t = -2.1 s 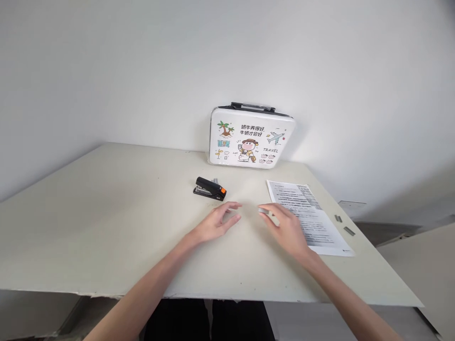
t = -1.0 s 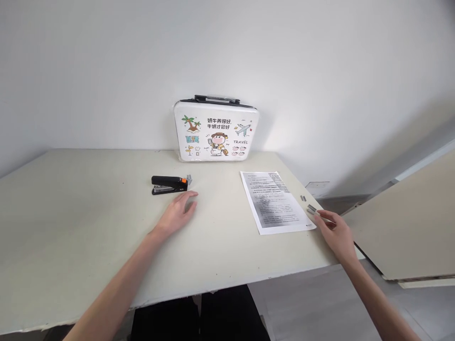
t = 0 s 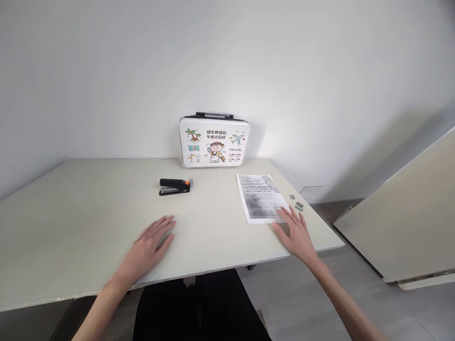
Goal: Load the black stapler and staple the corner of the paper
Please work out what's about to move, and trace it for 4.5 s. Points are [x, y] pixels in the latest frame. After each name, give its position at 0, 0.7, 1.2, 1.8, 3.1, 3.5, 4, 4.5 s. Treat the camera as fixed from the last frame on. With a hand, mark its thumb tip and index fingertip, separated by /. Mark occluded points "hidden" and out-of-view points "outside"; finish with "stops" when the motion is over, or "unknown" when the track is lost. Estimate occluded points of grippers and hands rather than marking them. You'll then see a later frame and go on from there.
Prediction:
printed paper sheets: [262, 197] [262, 197] [262, 197] [248, 208] [182, 243] stops
left hand: [173, 237]/[175, 221] [174, 237]/[177, 222] [175, 237]/[177, 221] [174, 238]/[177, 222] [166, 238]/[166, 224] [166, 236]/[166, 223] [167, 235]/[166, 222] [169, 228]/[167, 216]

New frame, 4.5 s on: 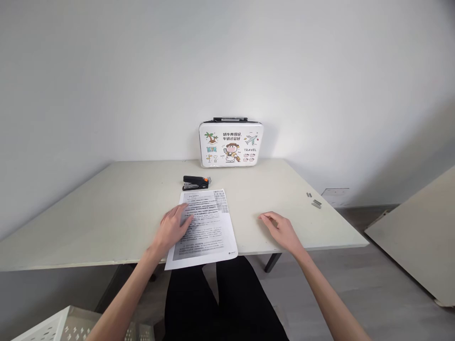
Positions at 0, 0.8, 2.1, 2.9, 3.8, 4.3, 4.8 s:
black stapler: [196, 183] [199, 180] [259, 217] stops
printed paper sheets: [203, 225] [203, 225] [203, 225] [189, 220] stops
left hand: [191, 213]/[190, 204] [198, 180]/[197, 178] [249, 224]/[245, 203] [207, 226]/[208, 211] [249, 221]/[245, 220] [236, 221]/[232, 221] [216, 189]/[214, 186]
right hand: [262, 216]/[259, 220] [263, 216]/[260, 222] [276, 207]/[268, 208] [276, 208]/[268, 209] [275, 208]/[269, 202] [277, 206]/[269, 206] [276, 207]/[267, 208]

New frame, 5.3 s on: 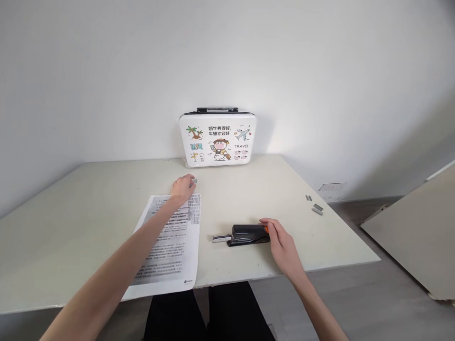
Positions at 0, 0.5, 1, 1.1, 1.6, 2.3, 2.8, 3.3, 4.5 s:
black stapler: [250, 234] [250, 236] [250, 235] [250, 235] [250, 238] [251, 238] [251, 237] [251, 236] [252, 246]
strip of staples: [195, 181] [201, 184] [207, 187] [208, 190] [213, 216] [220, 224] [221, 240] [220, 240] hidden
left hand: [194, 185]/[194, 179] [198, 181]/[195, 180] [207, 187]/[208, 186] [209, 188]/[210, 188] [215, 216]/[218, 219] [221, 225]/[226, 229] [226, 242]/[227, 240] [225, 243]/[226, 240] [242, 264]/[236, 253]

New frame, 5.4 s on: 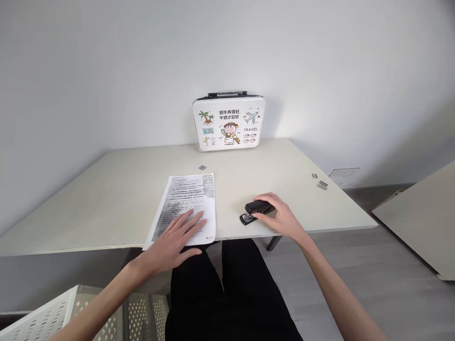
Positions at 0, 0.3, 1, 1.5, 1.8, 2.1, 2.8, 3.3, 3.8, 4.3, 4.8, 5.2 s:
black stapler: [257, 210] [257, 210] [255, 207] [254, 210] [250, 209] [250, 210] [251, 211] [250, 211] [268, 203] [256, 208] [267, 195] [276, 188]
printed paper sheets: [186, 208] [201, 220] [214, 227] [222, 233] [222, 233] [222, 233] [222, 233] [222, 233] [222, 233] [222, 233] [208, 224] [255, 197]
left hand: [201, 252]/[209, 221] [215, 257]/[230, 237] [235, 236]/[238, 208] [253, 221]/[251, 196] [255, 220]/[250, 196] [256, 220]/[251, 198] [255, 220]/[249, 197] [255, 221]/[249, 199] [254, 223]/[248, 196] [234, 215]/[232, 197] [189, 243]/[194, 225] [246, 223]/[243, 202]
right hand: [254, 214]/[254, 202] [254, 211]/[254, 202] [257, 194]/[251, 191] [237, 189]/[235, 194] [238, 190]/[237, 198] [238, 193]/[237, 198] [239, 190]/[237, 196] [239, 196]/[237, 199] [235, 198]/[231, 191] [260, 210]/[258, 202] [270, 201]/[272, 196] [280, 194]/[284, 189]

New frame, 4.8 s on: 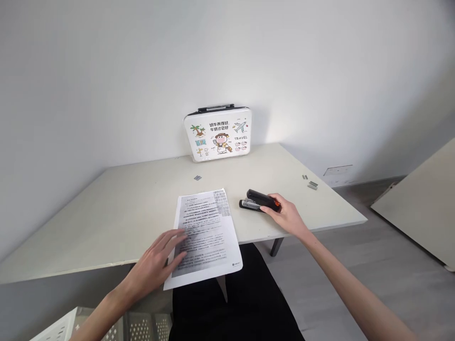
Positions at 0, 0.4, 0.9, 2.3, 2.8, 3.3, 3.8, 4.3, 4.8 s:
black stapler: [260, 201] [268, 193] [270, 192] [218, 215] [219, 216] [219, 215] [221, 216] [209, 220] [224, 213]
printed paper sheets: [204, 234] [248, 204] [277, 182] [273, 188] stops
left hand: [187, 255]/[192, 236] [242, 231]/[238, 209] [275, 204]/[273, 191] [194, 222]/[197, 212] [167, 209]/[175, 207] [165, 209]/[174, 210] [170, 209]/[178, 211] [192, 207]/[200, 204] [192, 210]/[196, 207]
right hand: [263, 206]/[266, 202] [272, 199]/[276, 194] [274, 197]/[278, 190] [232, 205]/[227, 210] [232, 205]/[228, 212] [232, 204]/[227, 211] [224, 220]/[227, 214] [230, 221]/[216, 224] [239, 217]/[228, 214]

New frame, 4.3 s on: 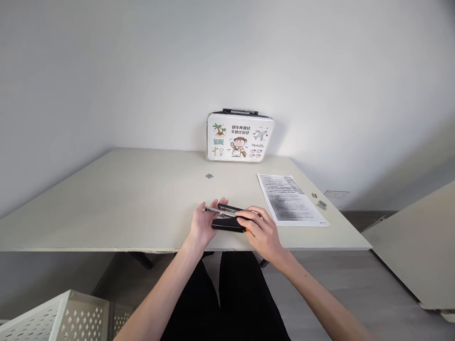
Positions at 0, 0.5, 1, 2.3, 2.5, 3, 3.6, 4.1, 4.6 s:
black stapler: [229, 219] [246, 214] [242, 208] [208, 178] stops
strip of staples: [208, 215] [206, 213] hidden [207, 215] [219, 214] [283, 212] [334, 211] [333, 212] [327, 217]
left hand: [207, 203]/[216, 201] [208, 205]/[212, 203] [221, 220]/[224, 204] [202, 203]/[215, 203] [214, 202]/[228, 203] [201, 213]/[204, 215] [202, 216]/[203, 218] [203, 219]/[204, 221] [202, 221]/[203, 222]
right hand: [249, 223]/[235, 224] [260, 221]/[251, 216] [244, 213]/[248, 207] [206, 222]/[206, 210] [218, 219]/[216, 212] [313, 210]/[315, 209] [328, 212]/[331, 211] [331, 213]/[331, 210] [275, 218]/[271, 213]

